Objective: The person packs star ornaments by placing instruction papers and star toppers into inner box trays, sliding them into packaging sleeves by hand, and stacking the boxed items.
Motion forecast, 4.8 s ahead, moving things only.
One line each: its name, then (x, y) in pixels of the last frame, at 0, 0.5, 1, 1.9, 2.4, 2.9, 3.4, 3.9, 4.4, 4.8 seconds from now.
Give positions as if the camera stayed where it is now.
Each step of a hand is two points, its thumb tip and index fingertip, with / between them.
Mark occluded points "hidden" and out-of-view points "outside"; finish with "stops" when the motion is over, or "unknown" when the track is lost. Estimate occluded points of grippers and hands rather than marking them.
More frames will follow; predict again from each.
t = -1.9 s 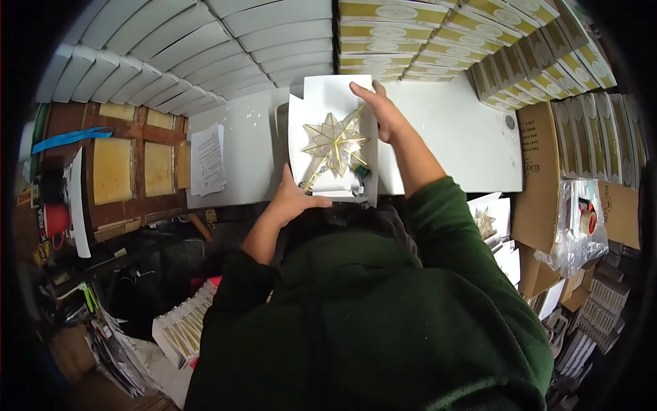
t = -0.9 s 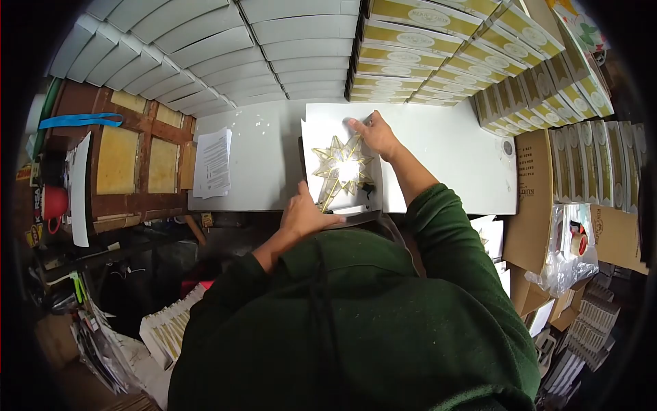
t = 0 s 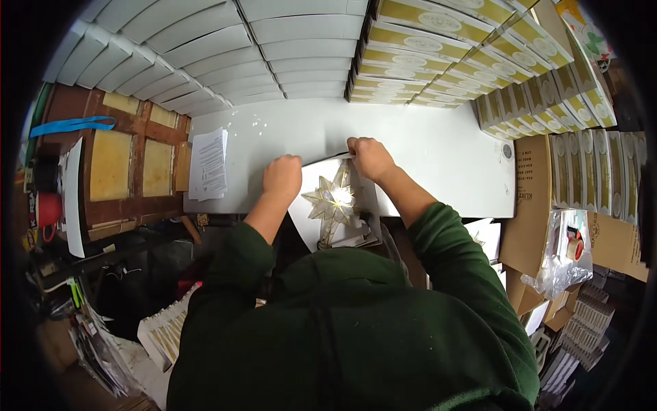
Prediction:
gold star topper on white card insert: (332, 200) (331, 200) (326, 188) (331, 205) (333, 211) (341, 206) (351, 200) (338, 185) (348, 205) (355, 225)
white cardboard box tray: (335, 203) (334, 205) (328, 191) (329, 207) (334, 213) (347, 189) (339, 176) (333, 185) (341, 202) (350, 217)
left hand: (293, 164)/(292, 169) (294, 162)/(294, 157) (289, 198)/(288, 184) (316, 197)/(319, 175) (317, 187)/(323, 177) (336, 199)/(345, 192) (329, 189)/(334, 179) (332, 169)/(334, 165) (375, 173)/(374, 169) (389, 200)/(394, 193)
right hand: (355, 152)/(355, 153) (355, 154)/(355, 147) (368, 183)/(384, 166) (365, 182)/(369, 175) (382, 173)/(382, 169) (382, 202)/(383, 183) (380, 181)/(385, 160) (386, 168)/(394, 158) (396, 186)/(391, 182) (406, 192)/(391, 198)

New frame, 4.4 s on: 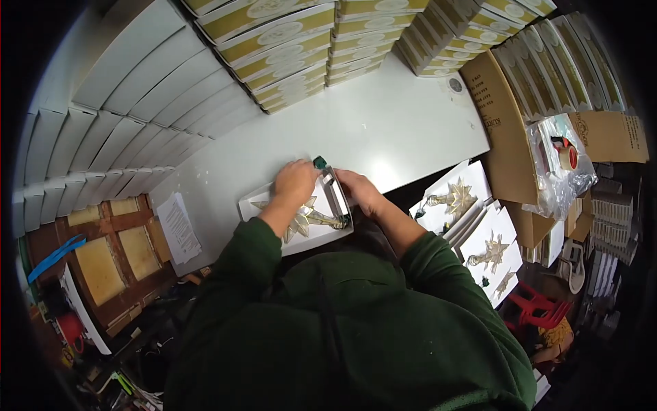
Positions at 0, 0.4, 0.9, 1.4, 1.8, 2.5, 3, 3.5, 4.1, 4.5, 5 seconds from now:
gold star topper on white card insert: (303, 216) (315, 233) (311, 228) (300, 225) (300, 223) (301, 223) (271, 198) hidden hidden hidden hidden
white cardboard box tray: (298, 214) (313, 225) (309, 222) (296, 219) (293, 214) (297, 210) (292, 194) (311, 194) (290, 207) (272, 204) (275, 214)
left hand: (316, 174)/(314, 170) (340, 193)/(342, 185) (340, 193)/(348, 180) (297, 179)/(296, 166) (290, 184)/(284, 173) (312, 187)/(313, 178) (312, 172)/(313, 165) (310, 169)/(310, 160) (298, 175)/(304, 175) (283, 189)/(281, 185) (268, 199)/(272, 185)
right hand: (341, 178)/(337, 174) (352, 179)/(342, 191) (339, 194)/(342, 196) (309, 183)/(314, 184) (302, 174)/(307, 172) (312, 175)/(314, 175) (326, 170)/(328, 163) (326, 157)/(328, 157) (314, 169)/(314, 166) (292, 181)/(290, 171) (287, 193)/(283, 185)

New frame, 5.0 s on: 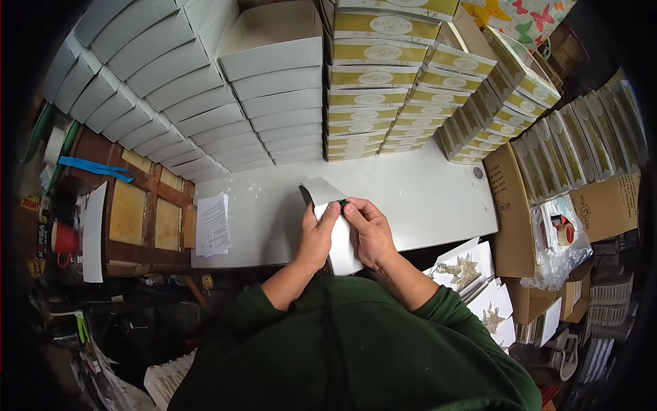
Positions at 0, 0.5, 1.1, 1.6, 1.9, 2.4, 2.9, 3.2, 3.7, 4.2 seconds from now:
gold star topper on white card insert: hidden (314, 207) (329, 204) (331, 201) (331, 201) (326, 214) (330, 245) (337, 252) (350, 231) (558, 68)
white cardboard box tray: (331, 224) (316, 214) (328, 206) (327, 205) (327, 205) (328, 221) (331, 248) (344, 253) (353, 236) (555, 76)
gold and white window box lid: (463, 46) (463, 46) (461, 29) (541, 98) (358, 221) (332, 221) (338, 250) (342, 256) (350, 236) (555, 72)
left hand: (335, 206)/(336, 201) (350, 230)/(346, 217) (356, 247)/(351, 229) (328, 224)/(314, 201) (332, 240)/(324, 224) (308, 229)/(307, 225) (321, 230)/(318, 219) (347, 217)/(333, 215) (345, 187)/(341, 200) (274, 55)/(268, 38)
right hand: (349, 206)/(346, 202) (393, 172)/(397, 170) (420, 13)/(424, 23) (541, 138)/(543, 129) (401, 215)/(388, 214) (354, 228)/(355, 220) (356, 204)/(348, 204) (358, 220)/(353, 209) (386, 256)/(398, 245) (585, 120)/(572, 113)

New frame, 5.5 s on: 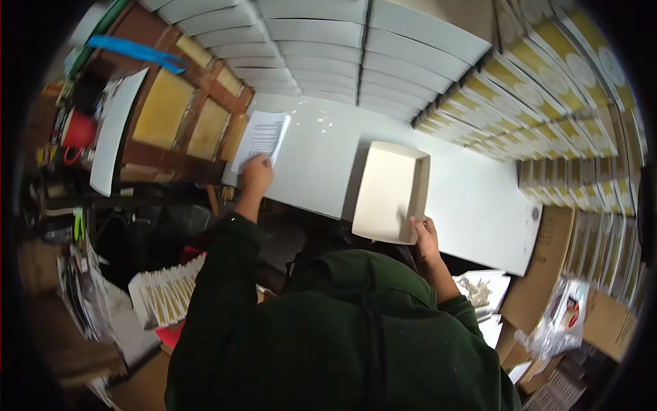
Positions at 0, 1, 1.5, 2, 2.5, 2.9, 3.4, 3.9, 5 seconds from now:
white cardboard box tray: (392, 193) (390, 192) (392, 190) (387, 188) (392, 191) (384, 185) (372, 176) hidden (386, 210)
printed instruction sheet: (261, 142) (394, 182) (399, 183) (401, 192) (405, 191) hidden hidden hidden hidden
gold star topper on white card insert: (479, 348) (479, 348) (479, 348) (474, 350) (513, 344) (452, 187) (410, 187) (411, 191) (380, 202)
left hand: (266, 162)/(263, 157) (401, 209)/(401, 207) (387, 225)/(394, 193) (384, 222)/(399, 192) (394, 221)/(404, 190) (430, 206)/(425, 194) (387, 230)/(374, 189) (386, 237)/(376, 190) (347, 182)/(344, 176)
right hand: (415, 219)/(413, 216) (410, 220)/(414, 212) (419, 236)/(424, 232) (433, 364)/(446, 365) (517, 357)/(524, 353) (455, 276)/(454, 259) (451, 212)/(453, 208) (452, 162)/(458, 159) (420, 196)/(439, 178)

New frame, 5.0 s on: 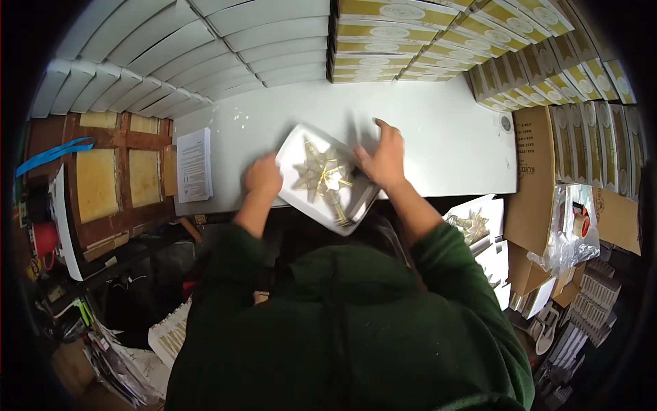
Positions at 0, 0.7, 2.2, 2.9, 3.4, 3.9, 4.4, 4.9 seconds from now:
white cardboard box tray: (325, 180) (328, 194) (324, 167) (324, 193) (327, 203) (312, 182) (304, 190) (309, 187)
gold star topper on white card insert: (321, 173) (330, 194) (319, 167) (323, 189) (324, 204) (317, 192) (308, 197) (300, 178)
left hand: (281, 167)/(276, 162) (318, 184)/(310, 158) (300, 152)/(302, 148) (366, 164)/(367, 155) (358, 171)/(360, 165) (332, 154)/(331, 149) (334, 170)/(338, 163) (344, 164)/(347, 156)
right hand: (358, 150)/(372, 124) (363, 167)/(360, 152) (372, 134)/(372, 125) (379, 150)/(368, 158) (364, 169)/(360, 179) (349, 146)/(353, 154) (345, 154)/(344, 160) (356, 153)/(355, 153)

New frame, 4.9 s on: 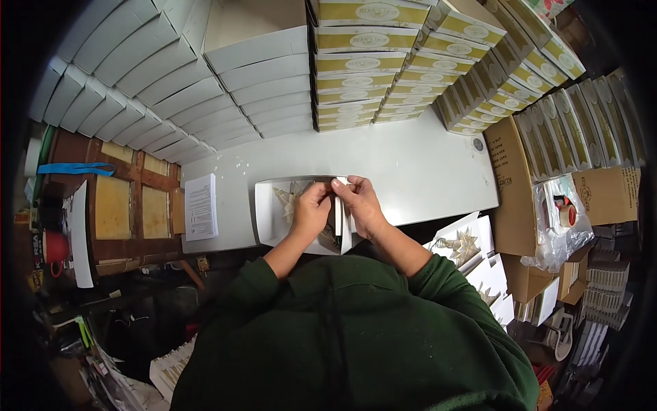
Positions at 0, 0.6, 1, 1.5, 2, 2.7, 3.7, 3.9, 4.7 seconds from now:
white cardboard box tray: (303, 214) (316, 209) (312, 204) (316, 203) (323, 205) (322, 197) (314, 206) (286, 197) (304, 188)
gold star topper on white card insert: (295, 209) (295, 208) hidden hidden hidden hidden hidden hidden (299, 183)
left hand: (331, 195)/(333, 188) (329, 177)/(336, 179) (329, 182)/(329, 182) (312, 181)/(324, 184) (312, 177)/(321, 173) (315, 160)/(319, 158) (302, 167)/(311, 170) (246, 172)/(264, 171) (333, 226)/(332, 214)
right hand: (339, 184)/(339, 186) (347, 173)/(349, 176) (340, 183)/(339, 183) (330, 181)/(328, 174) (331, 185)/(328, 179) (327, 163)/(330, 166) (327, 166)/(330, 173) (371, 170)/(370, 169) outside

